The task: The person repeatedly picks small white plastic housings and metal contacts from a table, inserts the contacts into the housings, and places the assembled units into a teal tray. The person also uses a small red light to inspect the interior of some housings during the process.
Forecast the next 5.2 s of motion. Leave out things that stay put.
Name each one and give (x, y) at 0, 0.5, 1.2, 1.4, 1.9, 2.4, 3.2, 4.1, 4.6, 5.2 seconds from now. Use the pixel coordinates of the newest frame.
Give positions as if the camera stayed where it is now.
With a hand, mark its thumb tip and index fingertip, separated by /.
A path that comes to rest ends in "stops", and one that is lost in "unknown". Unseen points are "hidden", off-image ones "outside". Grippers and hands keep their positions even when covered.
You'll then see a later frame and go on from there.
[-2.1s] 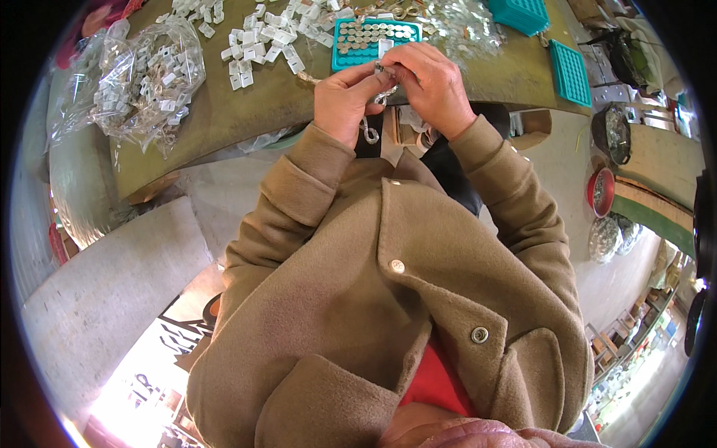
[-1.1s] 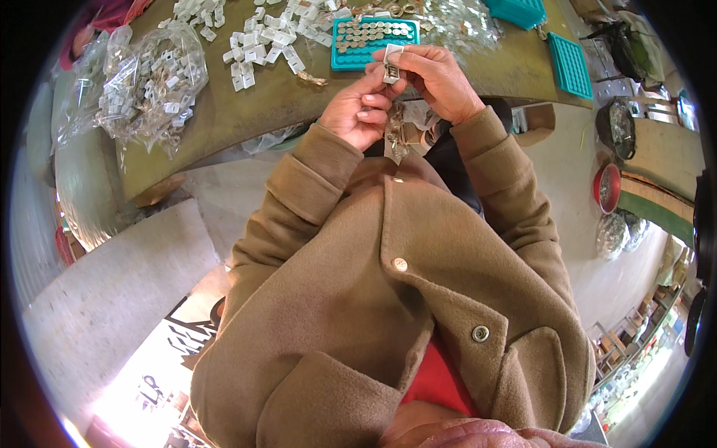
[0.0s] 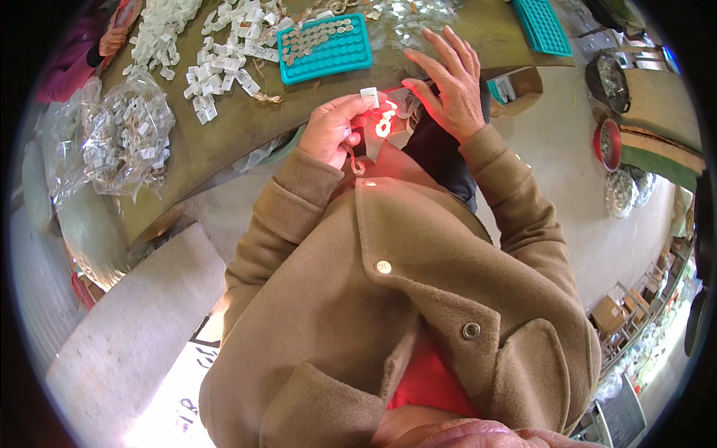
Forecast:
white plastic battery housing with LED wire: (369, 97) (362, 94) (375, 96) (374, 106) (362, 104) (342, 101) hidden hidden hidden hidden
left hand: (367, 99)/(381, 98) (355, 93)/(371, 95) (363, 89)/(379, 99) (366, 98)/(375, 108) (355, 96)/(366, 104) (338, 98)/(342, 107) (247, 90)/(265, 91) (224, 100)/(213, 91) (225, 104)/(209, 93) (227, 106)/(212, 96)
right hand: (406, 83)/(408, 53) (392, 88)/(392, 63) (405, 90)/(393, 81) (391, 106)/(391, 101) (377, 103)/(375, 95) (344, 92)/(340, 91) (353, 78)/(342, 69) (373, 82)/(365, 78) unknown

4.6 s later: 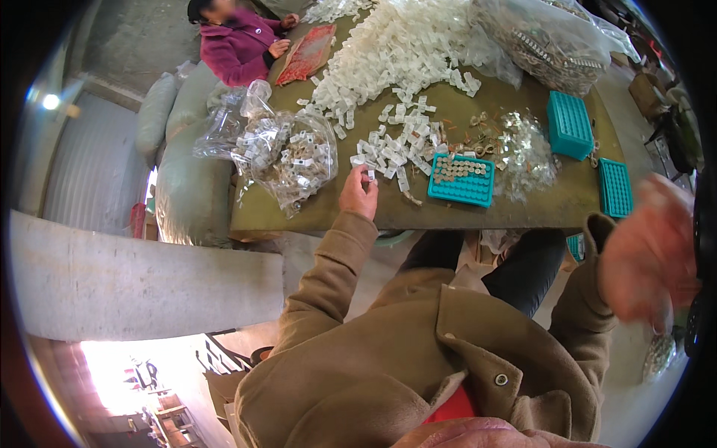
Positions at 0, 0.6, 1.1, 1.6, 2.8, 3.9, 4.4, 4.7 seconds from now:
white hinged plastic battery housing: (367, 177) (369, 180) (374, 185) (394, 209) (393, 202) (397, 194) stops
left hand: (374, 183)/(365, 167) (374, 185)/(366, 171) (379, 184)/(372, 176) (381, 188)/(378, 176) (400, 204)/(393, 194) (393, 197)/(390, 187) stops

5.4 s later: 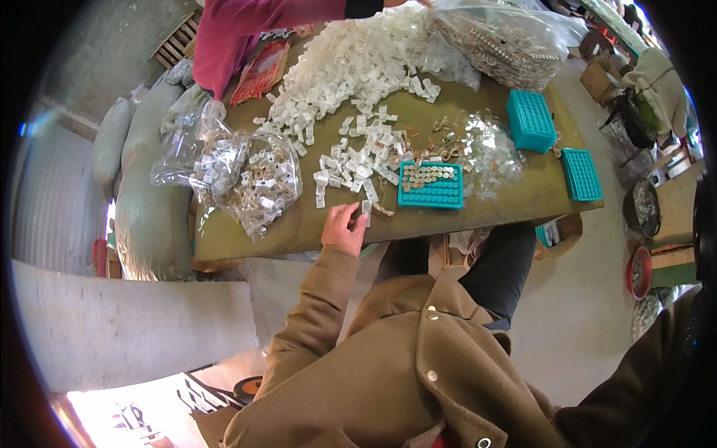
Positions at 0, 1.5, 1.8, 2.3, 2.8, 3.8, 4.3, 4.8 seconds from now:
white hinged plastic battery housing: (365, 211) (375, 192) (383, 200) (396, 201) (375, 181) (392, 191) (400, 186) (405, 198)
coiled copper LED wire bundle: hidden hidden hidden (451, 135) (442, 112) (426, 155) (415, 183) (436, 186)
left hand: (365, 217)/(357, 205) (363, 189)/(368, 189) (390, 203)/(394, 199) (390, 191)/(402, 193) (387, 179)/(395, 177) (403, 189)/(405, 193) (414, 182)/(413, 182) (415, 191)/(419, 191)
right hand: (632, 258)/(631, 211) (384, 187)/(377, 178) (401, 198)/(396, 196) (453, 124)/(457, 125) (439, 115)/(441, 113) (418, 185)/(405, 179) (418, 180)/(419, 177) (436, 173)/(437, 173)

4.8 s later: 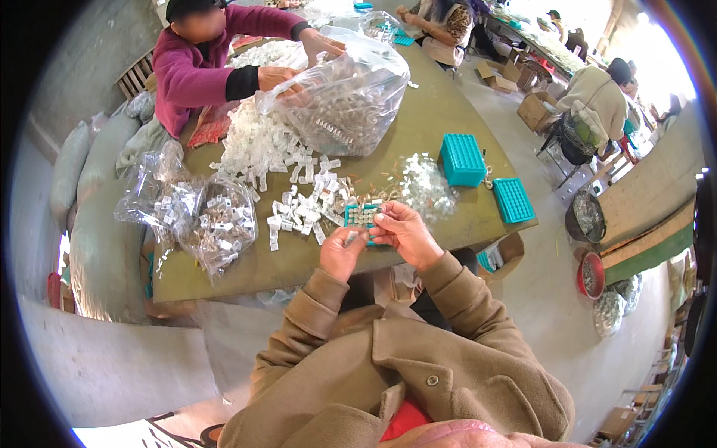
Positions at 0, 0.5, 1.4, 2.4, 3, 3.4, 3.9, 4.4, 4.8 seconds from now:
white hinged plastic battery housing: (352, 237) (352, 226) (356, 218) (347, 228) (344, 234) (346, 235) (342, 221) (345, 229) (343, 239)
coiled copper LED wire bundle: (379, 224) (374, 259) (379, 251) (382, 247) (372, 254) (381, 261) (378, 251) (379, 256) (365, 261)
left hand: (360, 231)/(363, 230) (350, 226)/(361, 229) (355, 233)/(354, 219) (348, 233)/(351, 230) (341, 237)/(346, 233) (339, 236)/(346, 233) (342, 227)/(344, 222) (335, 233)/(345, 228) (339, 244)/(346, 243)
right hand: (378, 213)/(379, 213) (364, 242)/(364, 243) (372, 230)/(372, 233) (365, 244)/(365, 237) (366, 240)/(370, 236) (369, 241)/(372, 236) (369, 230)/(369, 221) (371, 235)/(374, 228) (391, 239)/(388, 238)

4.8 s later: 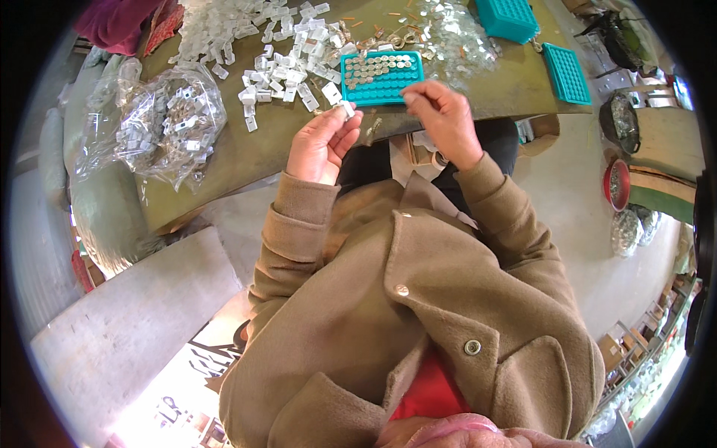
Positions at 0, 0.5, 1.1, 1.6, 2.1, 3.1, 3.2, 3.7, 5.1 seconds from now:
white hinged plastic battery housing: (339, 102) (380, 110) (375, 89) (380, 90) (373, 95) (351, 99) (355, 101) (374, 104) (402, 130)
coiled copper LED wire bundle: (373, 129) (398, 146) (396, 133) (396, 136) (392, 138) hidden hidden hidden (412, 160)
left hand: (334, 110)/(345, 106) (381, 122)/(385, 116) (372, 101)/(380, 95) (381, 107)/(386, 98) (369, 108)/(375, 102) (352, 113)/(358, 106) (355, 113)/(361, 105) (370, 119)/(372, 104) (387, 121)/(397, 132)
right hand: (408, 98)/(404, 97) (411, 62)/(412, 62) (413, 62)/(411, 58) (392, 102)/(392, 93) (391, 104)/(387, 101) (360, 103)/(356, 97) (366, 106)/(360, 103) (374, 107)/(379, 86) (407, 140)/(403, 125)

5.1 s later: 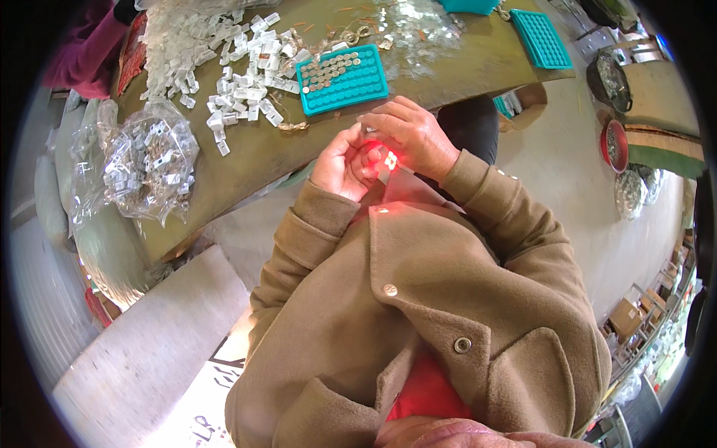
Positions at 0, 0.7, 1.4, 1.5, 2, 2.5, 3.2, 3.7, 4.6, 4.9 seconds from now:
white hinged plastic battery housing: (369, 129) (367, 127) (367, 135) (367, 136) (371, 139) (386, 116) (369, 122) (333, 134) (266, 109) hidden
coiled copper LED wire bundle: (383, 158) (370, 168) (375, 176) (375, 175) (376, 180) (395, 155) (378, 159) (348, 170) (288, 163) (301, 167)
left hand: (352, 122)/(365, 132) (363, 122)/(379, 127) (361, 133)/(378, 135) (361, 133)/(378, 135) (366, 135)/(383, 137) (370, 113)/(392, 114) (362, 120)/(377, 125) (326, 132)/(336, 139) (262, 132)/(263, 116) (271, 127)/(276, 126)
right hand: (375, 138)/(367, 124) (402, 116)/(399, 94) (402, 118)/(404, 90) (401, 119)/(402, 93) (423, 113)/(417, 105) (420, 84)/(415, 83) (384, 117)/(378, 110) (346, 129)/(337, 126) (276, 91)/(274, 86) (267, 130)/(265, 124)

